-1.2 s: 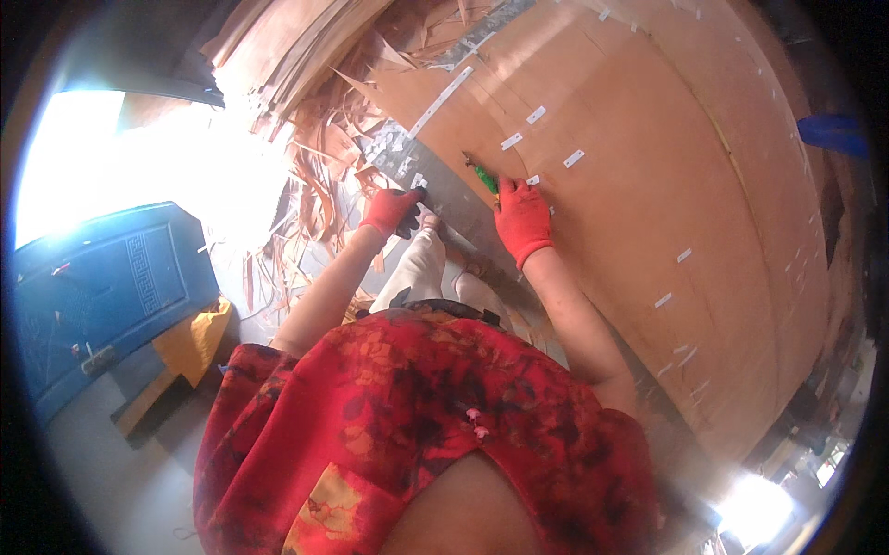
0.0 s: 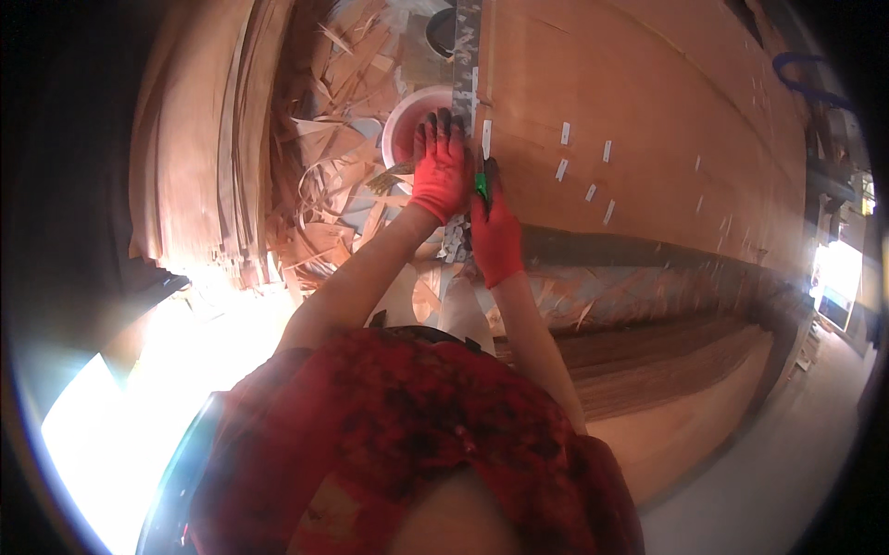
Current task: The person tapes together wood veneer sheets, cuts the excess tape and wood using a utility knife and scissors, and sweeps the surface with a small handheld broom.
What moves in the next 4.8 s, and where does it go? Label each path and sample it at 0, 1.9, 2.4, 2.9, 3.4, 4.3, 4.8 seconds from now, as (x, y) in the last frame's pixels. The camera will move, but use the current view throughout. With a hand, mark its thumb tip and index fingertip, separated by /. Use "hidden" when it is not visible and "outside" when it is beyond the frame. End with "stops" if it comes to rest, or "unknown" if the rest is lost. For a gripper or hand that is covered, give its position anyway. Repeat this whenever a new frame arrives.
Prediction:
green and yellow utility knife: (482, 183) (470, 226) (485, 288) (473, 317) (471, 325) (465, 336) (449, 276)
left hand: (468, 156)/(454, 123) (463, 151)/(455, 121) (428, 145)/(428, 129) (317, 278)/(300, 260) (329, 326)/(328, 320) (279, 348)/(281, 341) (257, 327)/(256, 328)
right hand: (477, 199)/(495, 168) (457, 247)/(477, 215) (464, 293)/(475, 281) (459, 322)/(463, 315) (465, 335)/(463, 324) (457, 339)/(463, 331) (450, 282)/(450, 275)

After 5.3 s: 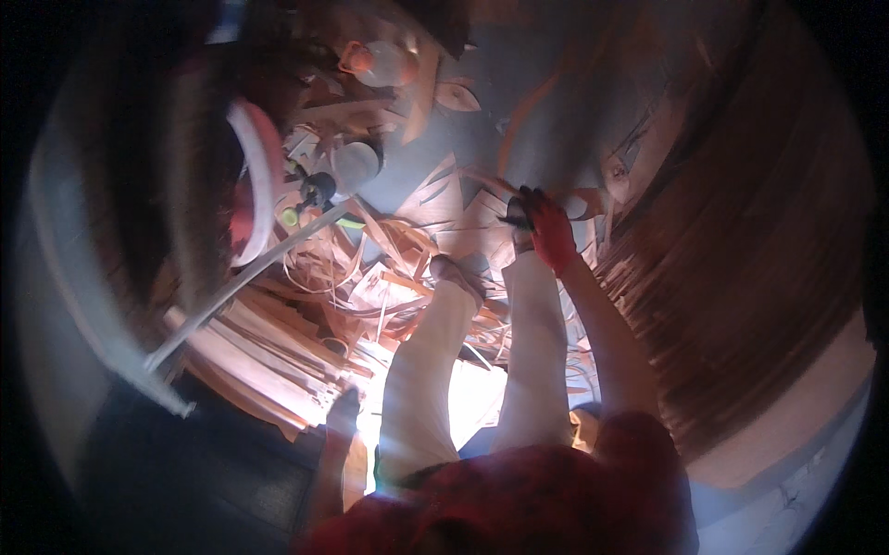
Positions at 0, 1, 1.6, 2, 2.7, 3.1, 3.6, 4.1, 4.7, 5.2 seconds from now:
green and yellow utility knife: (520, 219) hidden hidden hidden hidden hidden hidden (69, 178) hidden hidden
left hand: (359, 398)/(356, 390) (143, 537)/(129, 528) (69, 177)/(84, 166) unknown

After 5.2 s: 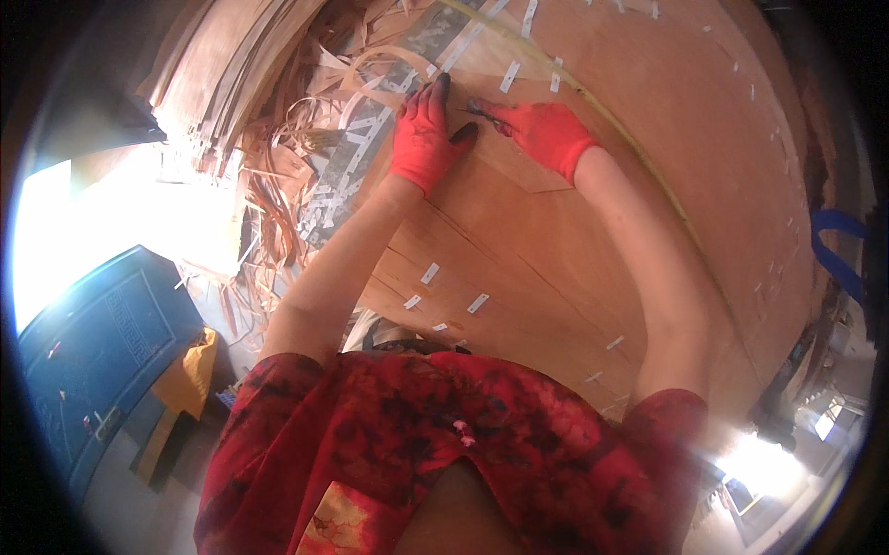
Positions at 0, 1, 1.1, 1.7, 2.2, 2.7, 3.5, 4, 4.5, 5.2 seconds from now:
green and yellow utility knife: (496, 122) (544, 193) (548, 204) (571, 182) (552, 187) (560, 181) (529, 221) (528, 163) (530, 152) (532, 162)
curved thin veneer offcut: (381, 51) (381, 51) (381, 51) (381, 51) (381, 51) (381, 51) (381, 51) (397, 60) (204, 235) hidden
left hand: (472, 130)/(444, 78) (475, 128)/(455, 84) (473, 127)/(456, 83) (471, 127)/(468, 85) (473, 131)/(472, 88) (474, 132)/(476, 92) (473, 134)/(473, 112) (470, 128)/(465, 105) (206, 260)/(192, 241) (301, 311)/(304, 298)
right hand: (508, 128)/(479, 109) (548, 193)/(536, 162) (553, 215)/(547, 183) (549, 193)/(573, 164) (553, 198)/(564, 179) (548, 189)/(561, 171) (511, 216)/(529, 183) (535, 174)/(522, 148) (541, 164)/(528, 140) (532, 162)/(535, 126)

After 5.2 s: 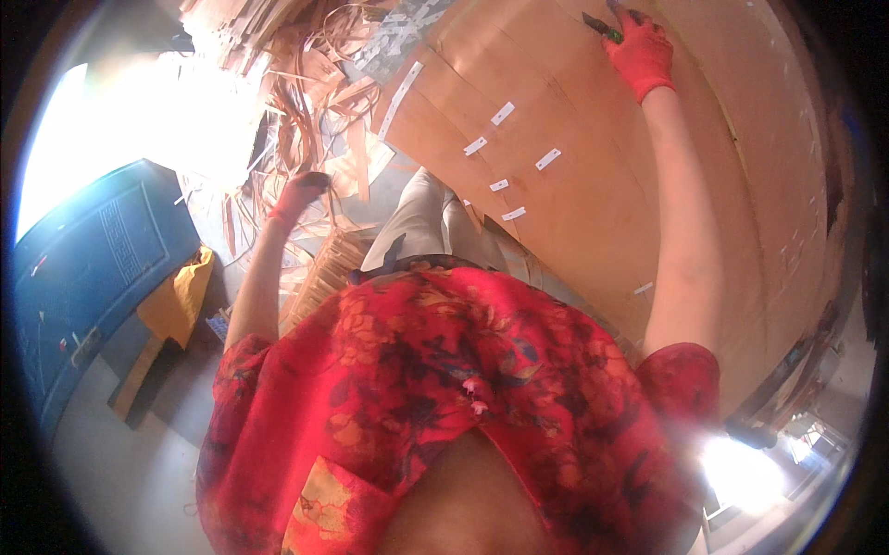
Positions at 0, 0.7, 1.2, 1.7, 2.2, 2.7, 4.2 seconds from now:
green and yellow utility knife: (611, 33) (624, 46) stops
large taped veneer sheet: (653, 153) (651, 162) (696, 166) (694, 158) (686, 161) (682, 167) (667, 151)
broad veneer scrap: hidden hidden (441, 128) (373, 142) (281, 88) (281, 88) hidden
left hand: (320, 187)/(325, 175) (378, 163)/(388, 139) (418, 149)/(417, 125) (357, 153)/(360, 139) (295, 155)/(307, 139) (421, 132)/(428, 101) (358, 115)/(364, 119)
right hand: (611, 34)/(616, 5) (554, 246)/(539, 239) (675, 277)/(663, 255) (704, 272)/(688, 249) (684, 275)/(670, 252) (638, 281)/(622, 260) (455, 92)/(464, 48)

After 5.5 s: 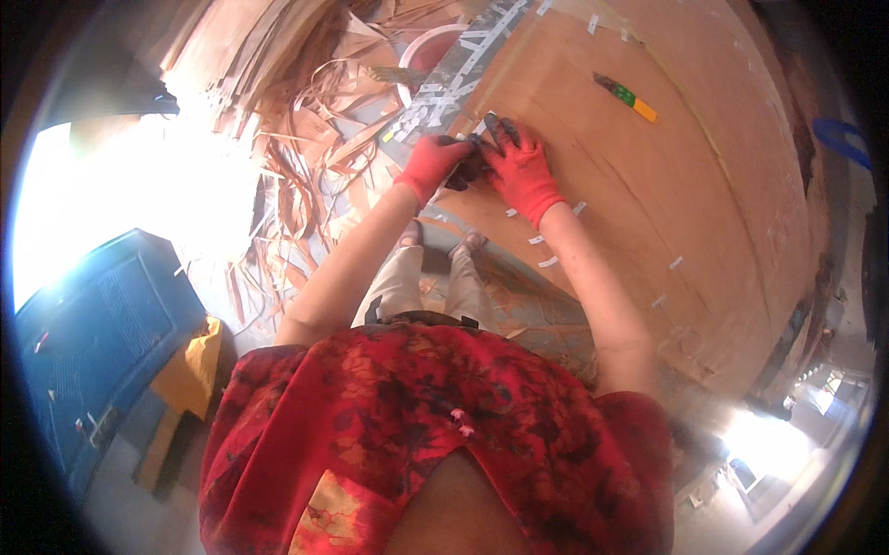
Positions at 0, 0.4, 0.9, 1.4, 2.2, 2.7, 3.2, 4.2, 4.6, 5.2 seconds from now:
green and yellow utility knife: (626, 97) (626, 97) (626, 97) (626, 97) (626, 97) (626, 97) (626, 97) (652, 103) stops
small dark roll of white veneer tape: (460, 172) (399, 170) (536, 179) (543, 168) (513, 129) (540, 60) (529, 80) (583, 114) (582, 117) (554, 163)
left hand: (470, 149)/(473, 154) (419, 149)/(420, 154) (553, 157)/(549, 163) (556, 146)/(554, 153) (535, 106)/(529, 110) (559, 37)/(556, 45) (545, 56)/(542, 67) (599, 95)/(596, 101) (597, 96)/(594, 104) (575, 147)/(572, 151)
right hand: (487, 171)/(476, 141) (485, 177)/(475, 142) (562, 177)/(593, 127) (561, 175)/(566, 137) (591, 154)/(598, 124) (597, 59)/(598, 31) (565, 71)/(542, 52) (648, 116)/(656, 92) (612, 119)/(598, 93) (658, 204)/(676, 173)

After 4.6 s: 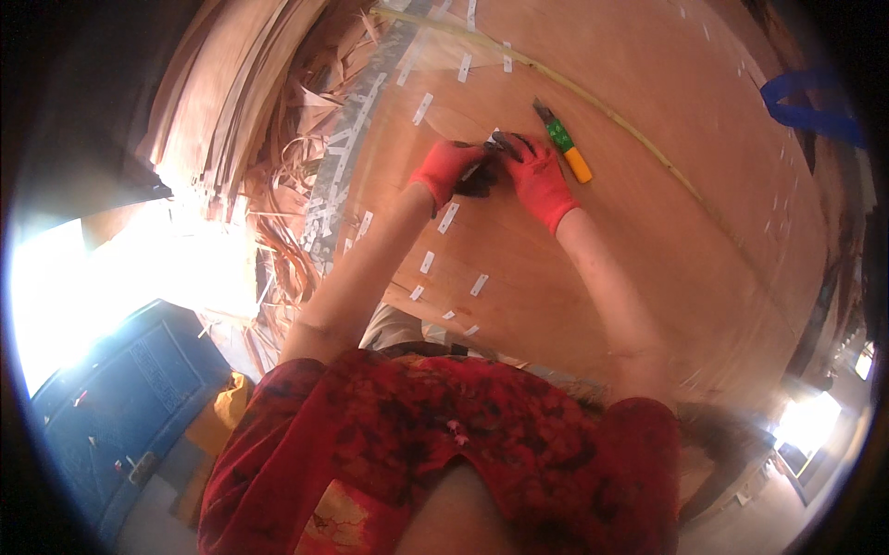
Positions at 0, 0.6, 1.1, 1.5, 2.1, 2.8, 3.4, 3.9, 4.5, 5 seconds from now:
green and yellow utility knife: (563, 140) (563, 140) (563, 140) (563, 140) (563, 140) (563, 140) (555, 129) (513, 152) (501, 182) (495, 186)
small dark roll of white veneer tape: (474, 180) (445, 243) (553, 292) (545, 296) (466, 231) (484, 158) (285, 272) hidden hidden hidden
left hand: (486, 152)/(488, 159) (463, 220)/(466, 223) (569, 272)/(567, 274) (559, 280)/(557, 281) (476, 207)/(476, 208) (488, 133)/(482, 140) (278, 249)/(282, 247) (204, 270)/(210, 270) (209, 110)/(217, 109) outside/(276, 4)
right hand: (516, 167)/(493, 145) (585, 253)/(602, 211) (571, 289)/(586, 260) (569, 286)/(560, 270) (568, 271)/(571, 245) (509, 164)/(504, 127) (565, 148)/(569, 127) (501, 158)/(522, 156) (486, 182)/(509, 178) (483, 176)/(507, 184)

